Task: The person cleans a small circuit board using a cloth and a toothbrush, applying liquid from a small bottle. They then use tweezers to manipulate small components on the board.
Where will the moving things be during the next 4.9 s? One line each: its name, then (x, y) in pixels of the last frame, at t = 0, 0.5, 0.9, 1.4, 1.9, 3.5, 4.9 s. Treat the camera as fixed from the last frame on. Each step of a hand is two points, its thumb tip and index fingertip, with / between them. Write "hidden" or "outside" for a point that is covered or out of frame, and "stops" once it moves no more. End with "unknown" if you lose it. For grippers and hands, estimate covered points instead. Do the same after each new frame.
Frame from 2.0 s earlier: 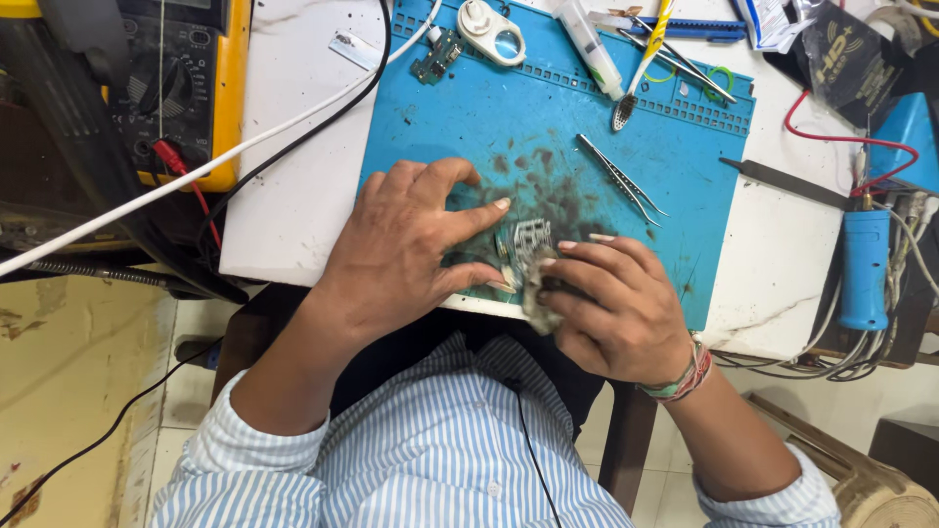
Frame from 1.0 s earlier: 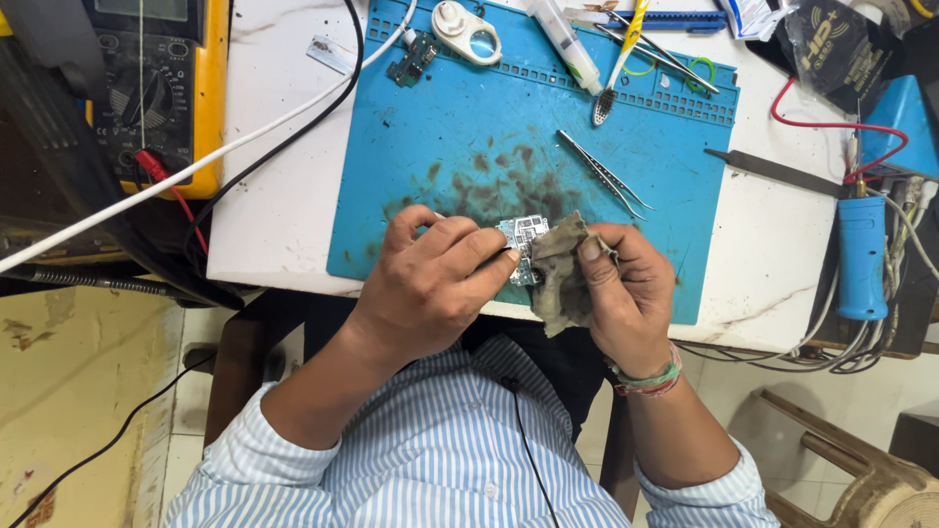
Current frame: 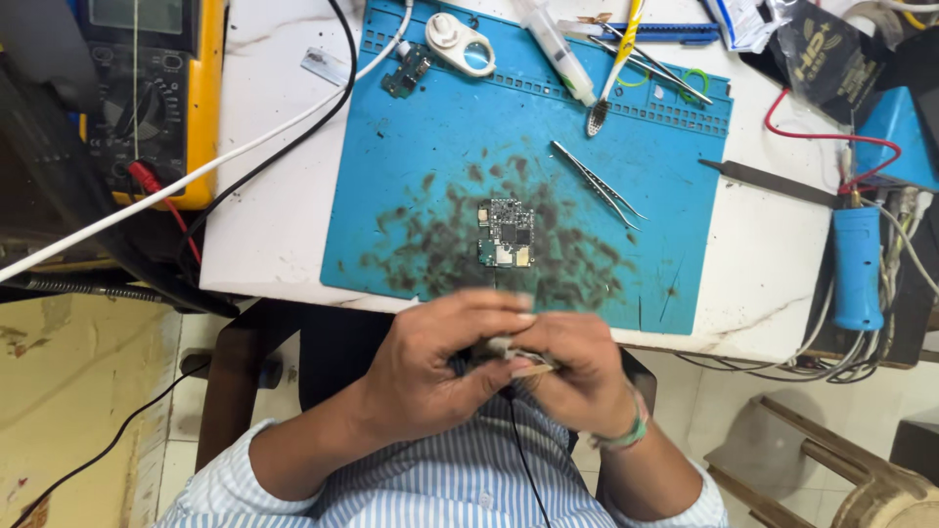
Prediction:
small green circuit board: (506, 233) (506, 233) (506, 233) (487, 247) (502, 235) (493, 236) (493, 236)
dirty grey cloth: (511, 353) (520, 381) (534, 296) (484, 243) (494, 276) (652, 195) (652, 195)
left hand: (519, 371)/(513, 308) (495, 342)/(478, 336) (493, 302)/(476, 240) (488, 279)/(489, 207) (492, 279)/(490, 203) (494, 278)/(471, 195) (492, 278)/(472, 203)
right hand: (521, 353)/(519, 340) (556, 411)/(534, 389) (561, 284)/(558, 265) (462, 307)/(507, 231) (505, 295)/(521, 273) outside (652, 232)/(623, 212)

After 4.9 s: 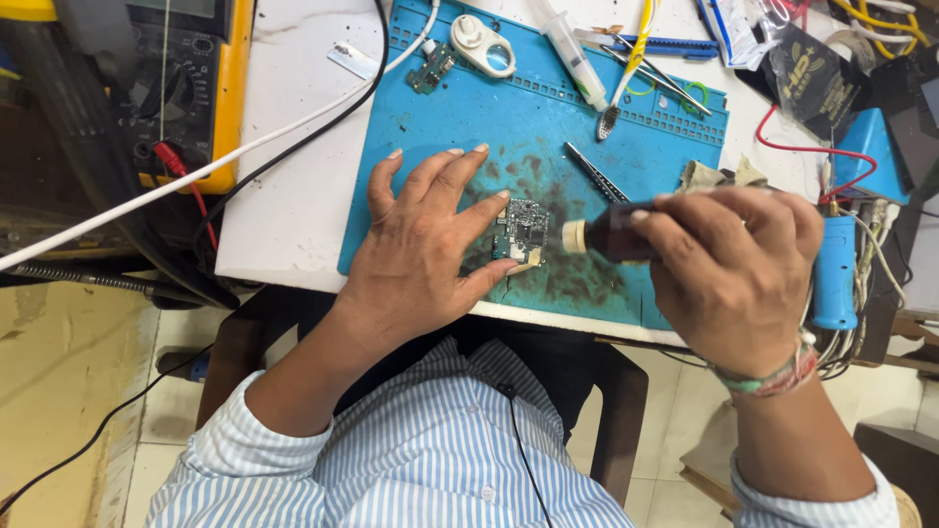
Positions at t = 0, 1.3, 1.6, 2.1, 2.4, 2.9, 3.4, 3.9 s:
small dark bottle with cream cap: (619, 235) hidden hidden outside outside hidden hidden hidden
yellow and white toothbrush: (635, 59) (635, 59) (635, 59) (729, 31) (603, 172) (599, 222) (581, 207) (589, 189)
perforated metal tweezers: (602, 180) (602, 180) (602, 180) (602, 180) (580, 159) (628, 105) stops
left hand: (515, 272)/(500, 200) (517, 270)/(501, 194) (518, 268)/(503, 187) (513, 268)/(503, 188) (531, 282)/(482, 197) (526, 274)/(497, 208) (521, 286)/(515, 216) (523, 287)/(520, 217)

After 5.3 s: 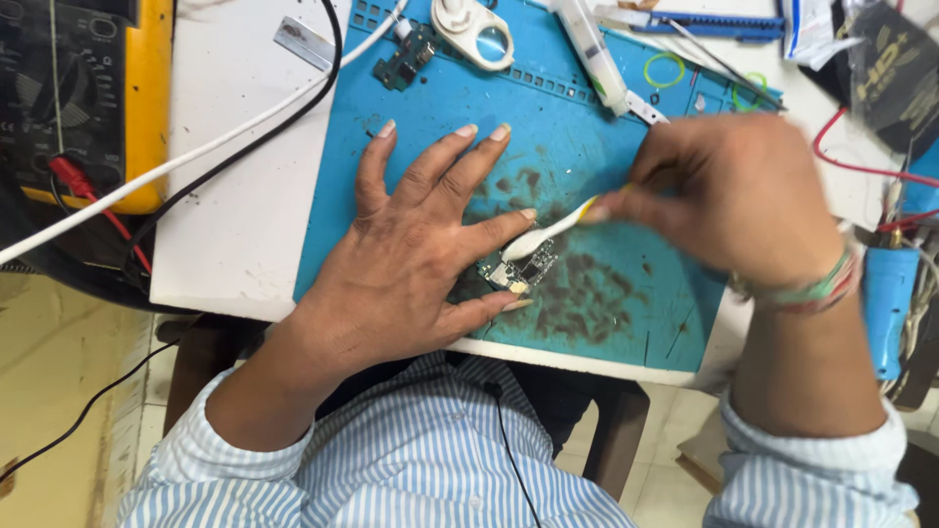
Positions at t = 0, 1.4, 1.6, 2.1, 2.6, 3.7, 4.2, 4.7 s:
yellow and white toothbrush: (593, 207) (607, 241) (626, 219) (613, 206) (604, 212) (583, 234) (577, 234) (605, 217)
left hand: (520, 308)/(525, 224) (482, 309)/(523, 227) (482, 310)/(522, 226) (479, 310)/(520, 224) (485, 308)/(519, 217) (516, 303)/(516, 213) (514, 309)/(514, 212) (515, 310)/(515, 212)
right hand: (595, 223)/(632, 198) (613, 249)/(653, 223) (612, 236)/(654, 209) (604, 222)/(650, 193) (608, 211)/(657, 182) (603, 226)/(643, 198) (594, 231)/(637, 204) (595, 228)/(635, 201)

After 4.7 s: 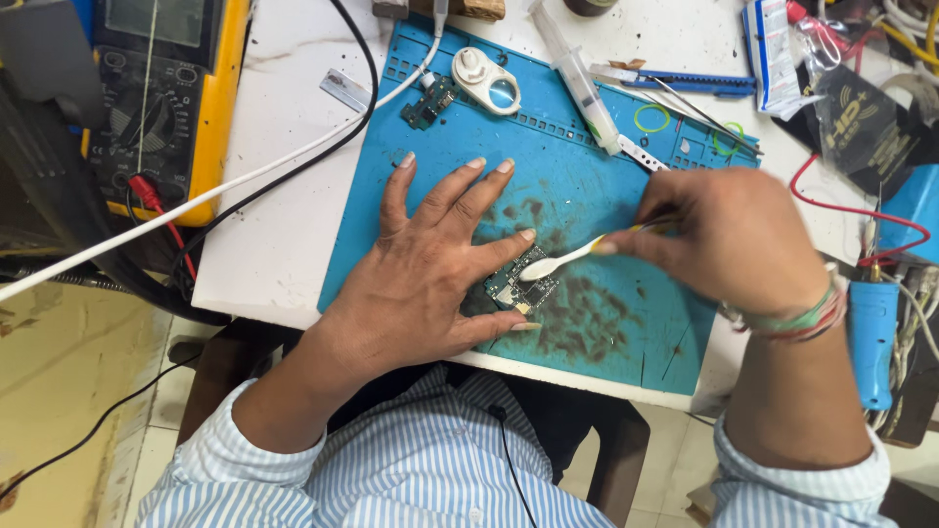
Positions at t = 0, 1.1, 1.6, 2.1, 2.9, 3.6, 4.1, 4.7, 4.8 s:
yellow and white toothbrush: (605, 242) (577, 249) (570, 246) (551, 273) (588, 277) (579, 279) (571, 261) (602, 231) (585, 233)
left hand: (525, 331)/(525, 242) (525, 329)/(523, 243) (527, 330)/(524, 242) (525, 332)/(523, 244) (486, 334)/(520, 240) (488, 330)/(519, 240) (489, 327)/(520, 240) (496, 330)/(505, 233) (497, 330)/(497, 239)
right hand: (598, 257)/(633, 234) (577, 259)/(618, 236) (579, 252)/(625, 228) (568, 273)/(612, 249) (592, 283)/(633, 255) (598, 272)/(638, 247) (593, 254)/(633, 227) (602, 238)/(642, 213) (598, 240)/(640, 216)

